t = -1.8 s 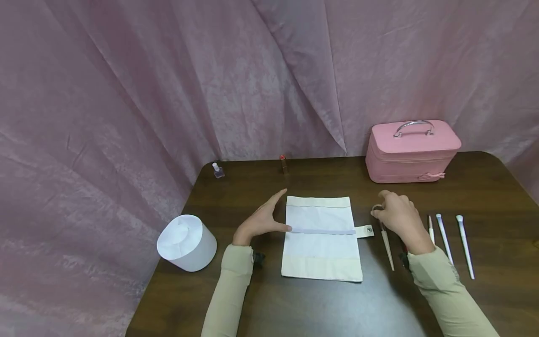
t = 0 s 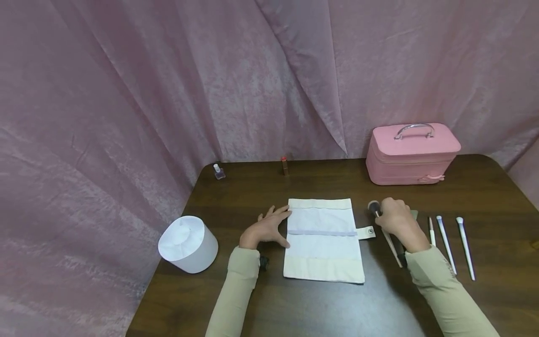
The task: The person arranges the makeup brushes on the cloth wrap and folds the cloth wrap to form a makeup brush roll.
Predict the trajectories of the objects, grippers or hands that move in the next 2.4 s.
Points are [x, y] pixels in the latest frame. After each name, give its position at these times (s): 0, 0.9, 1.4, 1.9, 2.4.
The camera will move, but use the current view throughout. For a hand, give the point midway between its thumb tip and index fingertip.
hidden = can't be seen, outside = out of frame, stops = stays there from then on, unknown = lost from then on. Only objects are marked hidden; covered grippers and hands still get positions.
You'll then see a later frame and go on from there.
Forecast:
makeup brush with cream handle: [387, 234] [378, 205] [365, 192] [345, 185] [329, 183]
right hand: [378, 219] [373, 187] [362, 177] [344, 172] [328, 170]

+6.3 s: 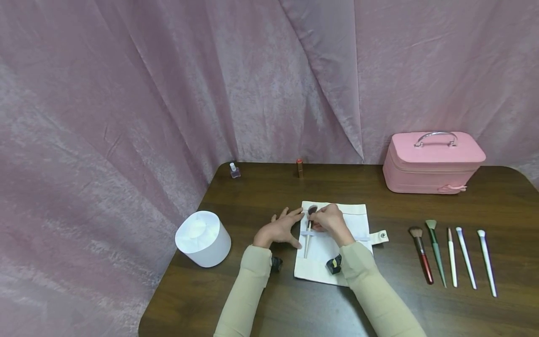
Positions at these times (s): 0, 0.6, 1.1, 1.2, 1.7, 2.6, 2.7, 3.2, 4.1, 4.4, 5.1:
right hand: [308, 218] [307, 223] [311, 225] [311, 225] [311, 225] [337, 210] [343, 210] [370, 212] [415, 235] [416, 237] [411, 239]

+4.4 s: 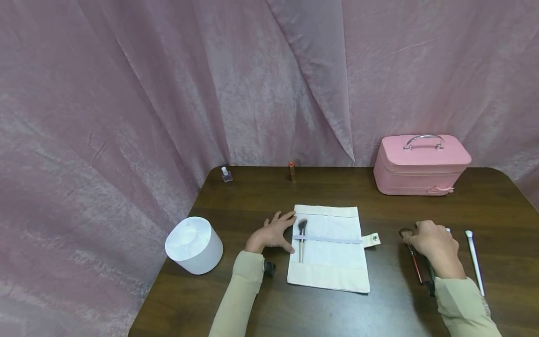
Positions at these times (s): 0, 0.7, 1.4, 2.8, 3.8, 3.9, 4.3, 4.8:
makeup brush with red handle: [413, 256] [408, 252] [392, 236] [350, 203] [324, 209] [322, 212] [319, 215] [317, 227]
right hand: [407, 239] [402, 240] [387, 226] [348, 195] [322, 202] [320, 203] [317, 208] [315, 217]

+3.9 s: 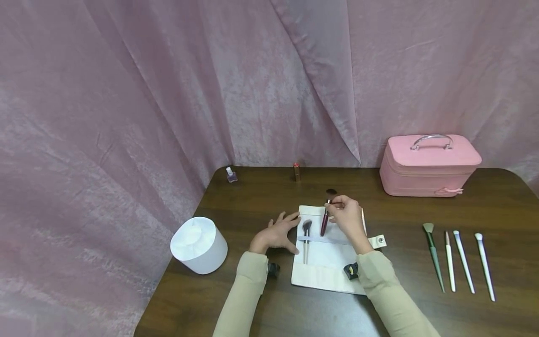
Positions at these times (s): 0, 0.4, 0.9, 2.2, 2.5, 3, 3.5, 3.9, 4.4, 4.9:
makeup brush with red handle: [327, 213] [323, 216] [322, 228] [320, 241] stops
right hand: [325, 204] [321, 209] [319, 218] [321, 229] [320, 233] [320, 236] [324, 228] [340, 217] [370, 213] [398, 221]

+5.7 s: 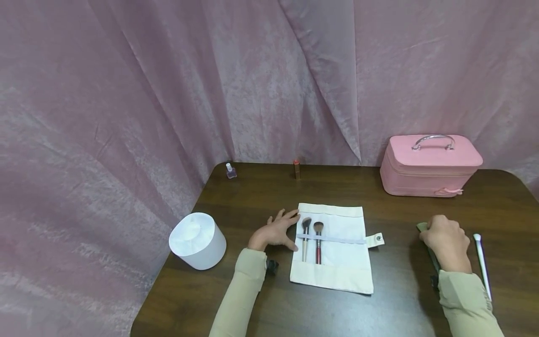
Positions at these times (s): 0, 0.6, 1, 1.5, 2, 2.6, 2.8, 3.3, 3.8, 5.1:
green makeup brush: [432, 256] [424, 255] [411, 248] [397, 233] [385, 225] [366, 215] [361, 212] [347, 212] [339, 220] [333, 234]
right hand: [423, 234] [416, 238] [402, 226] [392, 212] [383, 206] [369, 200] [365, 198] [350, 199] [341, 204] [330, 218]

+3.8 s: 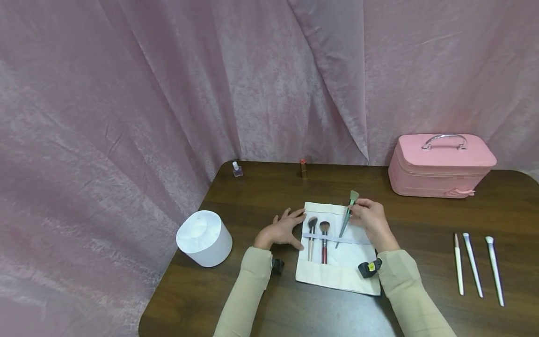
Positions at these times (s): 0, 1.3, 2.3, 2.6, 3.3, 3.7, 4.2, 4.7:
green makeup brush: [346, 220] [339, 234] [340, 241] stops
right hand: [348, 204] [336, 218] [338, 229] [339, 229] [338, 233] [343, 225] [370, 214] [409, 218]

